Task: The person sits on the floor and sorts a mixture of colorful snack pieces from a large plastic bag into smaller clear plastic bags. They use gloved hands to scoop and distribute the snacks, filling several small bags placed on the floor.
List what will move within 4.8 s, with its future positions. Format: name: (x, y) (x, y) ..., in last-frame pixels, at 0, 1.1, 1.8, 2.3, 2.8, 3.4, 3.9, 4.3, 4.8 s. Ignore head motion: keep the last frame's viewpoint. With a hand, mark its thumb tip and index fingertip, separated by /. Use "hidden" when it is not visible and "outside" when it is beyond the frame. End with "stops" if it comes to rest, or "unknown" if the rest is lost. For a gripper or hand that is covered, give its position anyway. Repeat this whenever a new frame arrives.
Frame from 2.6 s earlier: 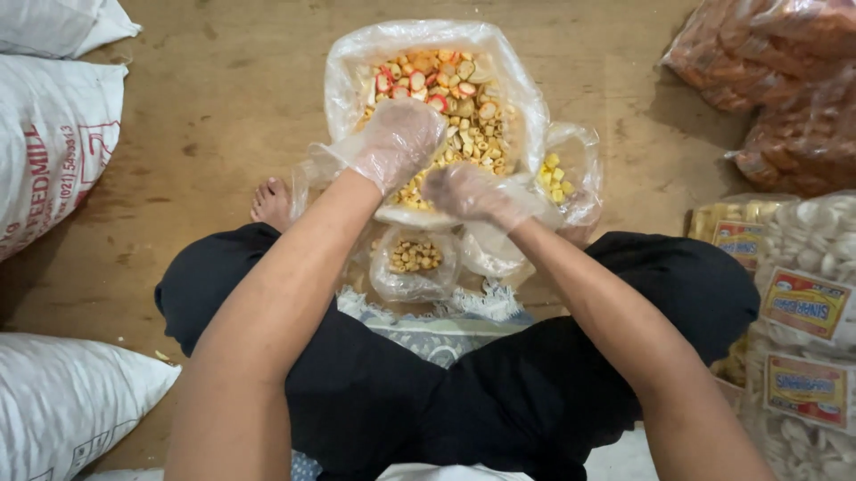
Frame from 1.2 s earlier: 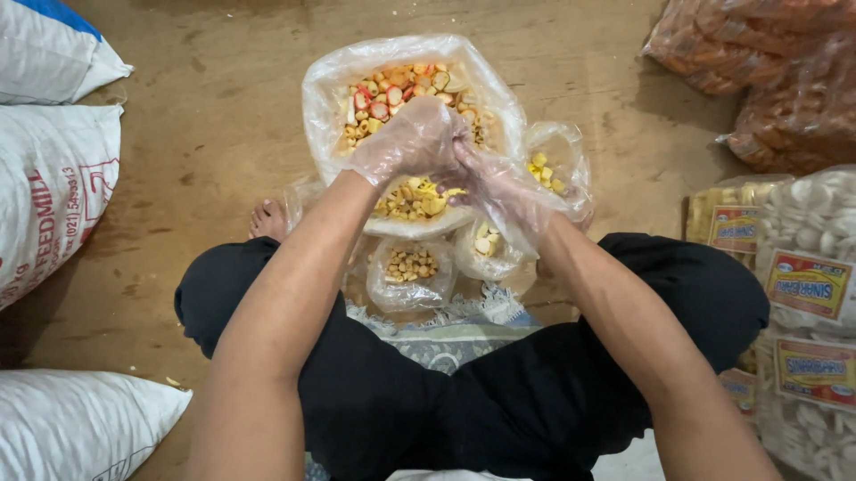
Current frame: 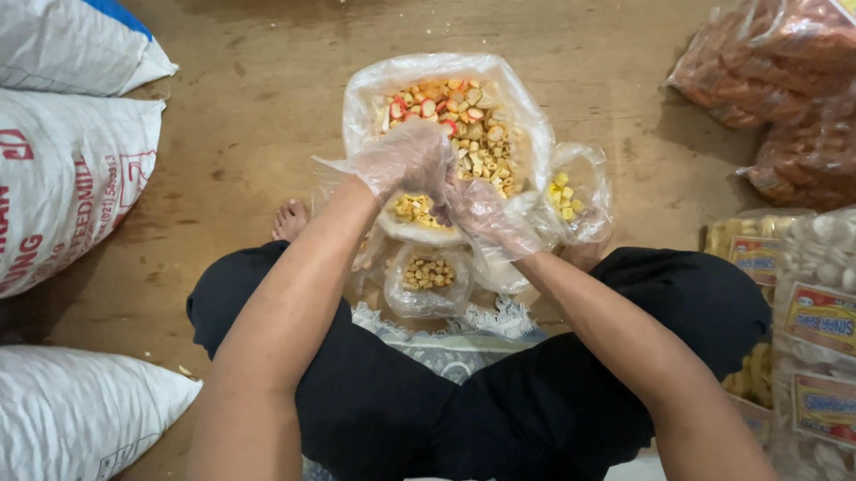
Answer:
left hand: (443, 210)/(438, 191) (400, 176)/(404, 184) (427, 182)/(427, 183) (445, 185)/(449, 176) (402, 153)/(395, 148) (396, 173)/(397, 176) (399, 166)/(397, 170) (401, 169)/(401, 173) (457, 193)/(461, 201)
right hand: (434, 191)/(439, 206) (431, 292)/(436, 289) (448, 241)/(458, 236) (433, 205)/(457, 207) (431, 251)/(443, 263) (439, 285)/(445, 291) (433, 284)/(442, 296) (432, 247)/(443, 249) (478, 175)/(479, 174)

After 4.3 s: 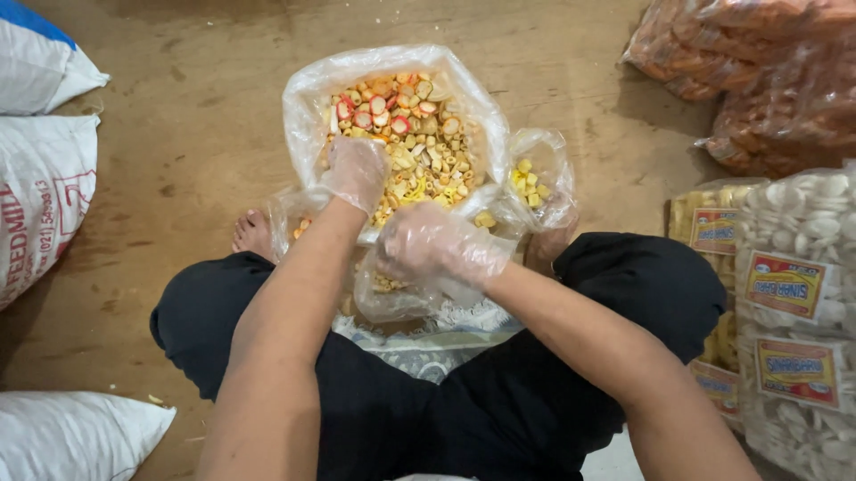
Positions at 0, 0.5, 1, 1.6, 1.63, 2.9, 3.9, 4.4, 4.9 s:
left hand: (362, 168)/(363, 171) (419, 189)/(424, 198) (415, 197)/(406, 185) (407, 171)/(415, 181) (407, 172)/(414, 182) (368, 164)/(369, 168) (364, 187)/(365, 198) (342, 199)/(339, 206) (390, 237)/(378, 229)
right hand: (396, 250)/(408, 251) (441, 168)/(442, 167) (423, 137)/(426, 126) (453, 254)/(463, 269) (455, 262)/(465, 277) (419, 283)/(435, 283) (433, 277)/(446, 284) (421, 262)/(430, 269) (399, 254)/(418, 255)

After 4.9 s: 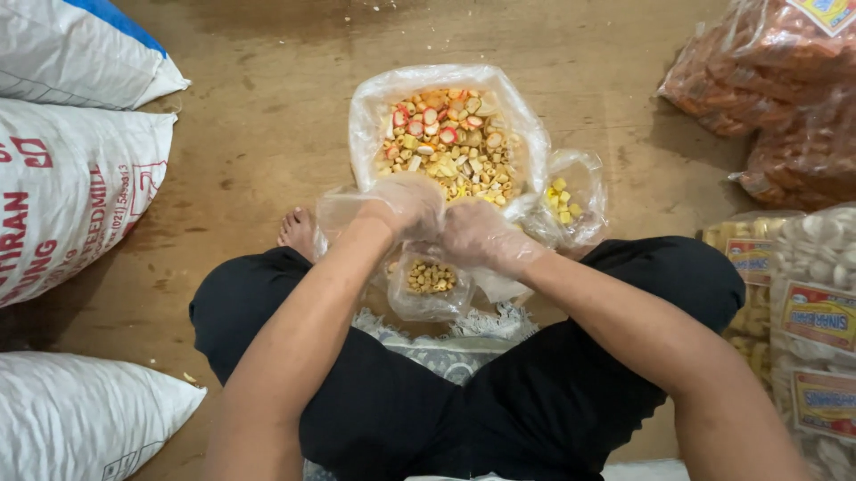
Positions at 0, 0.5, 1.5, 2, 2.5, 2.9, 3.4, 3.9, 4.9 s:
small tan snack piece: hidden hidden (441, 240) (419, 240) (413, 250) (427, 259) hidden hidden hidden
left hand: (433, 235)/(420, 228) (437, 230)/(428, 215) (433, 248)/(426, 229) (407, 220)/(399, 207) (410, 205)/(404, 204) (419, 183)/(417, 187) (498, 136)/(506, 128) (356, 44)/(402, 9) (434, 95)/(433, 92)
right hand: (442, 248)/(458, 252) (458, 248)/(470, 248) (451, 252)/(463, 255) (410, 246)/(442, 260) (430, 265)/(446, 268) (441, 273)/(453, 272) (441, 266)/(462, 263) (397, 221)/(426, 181) (471, 154)/(464, 111)

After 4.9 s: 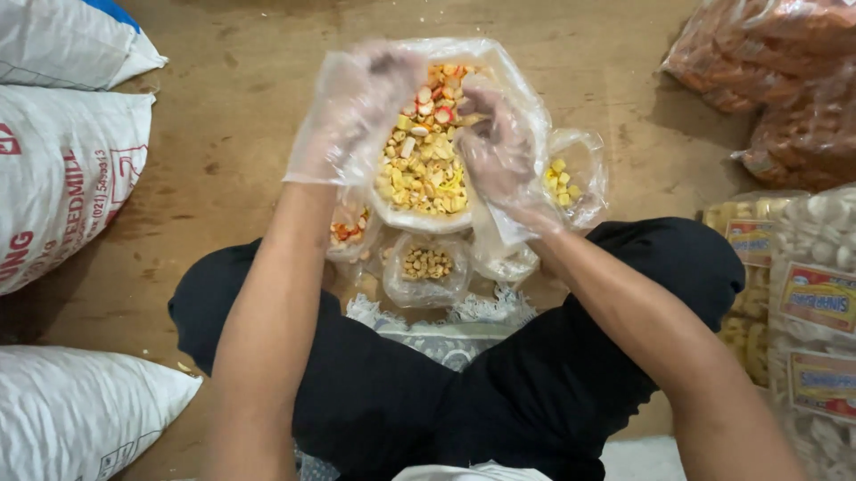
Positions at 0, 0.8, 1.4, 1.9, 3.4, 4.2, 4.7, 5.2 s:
small bunch of tan snack pieces: hidden hidden (414, 150) (459, 155) (441, 142) (438, 244) (434, 248) (431, 229)
left hand: (426, 75)/(425, 72) (389, 163)/(391, 176) (394, 169)/(396, 171) (465, 179)/(452, 175) (447, 149)/(448, 141) (414, 173)/(415, 182) (414, 183)/(409, 174) (417, 187)/(414, 185)
right hand: (466, 139)/(458, 92) (418, 168)/(415, 171) (420, 161)/(426, 172) (463, 152)/(464, 171) (447, 133)/(460, 157) (441, 271)/(444, 269) (451, 267)/(452, 272) (449, 241)/(456, 255)

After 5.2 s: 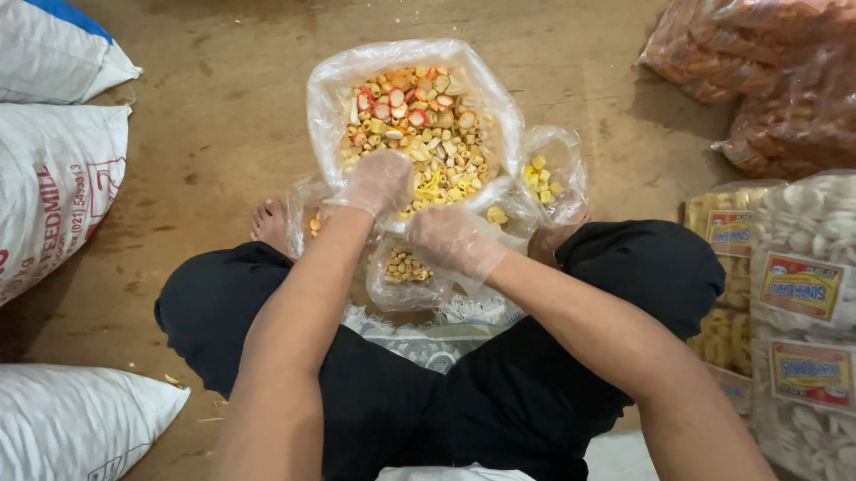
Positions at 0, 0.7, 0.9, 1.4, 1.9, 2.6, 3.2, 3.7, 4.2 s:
small bunch of tan snack pieces: (411, 230) (402, 222) (394, 228) (395, 252) (411, 263) (413, 264) hidden hidden hidden
left hand: (398, 188)/(396, 186) (386, 226)/(390, 223) (383, 237)/(387, 232) (366, 202)/(361, 200) (373, 138)/(372, 148) (378, 143)/(376, 146) (400, 153)/(394, 164) (414, 207)/(405, 202) (391, 213)/(369, 218)
right hand: (429, 241)/(437, 255) (398, 243)/(420, 247) (393, 257)/(416, 257) (419, 259)/(429, 262) (423, 268)/(427, 281) (431, 271)/(438, 276) (439, 213)/(448, 232) (411, 210)/(421, 224) (411, 194)/(432, 216)

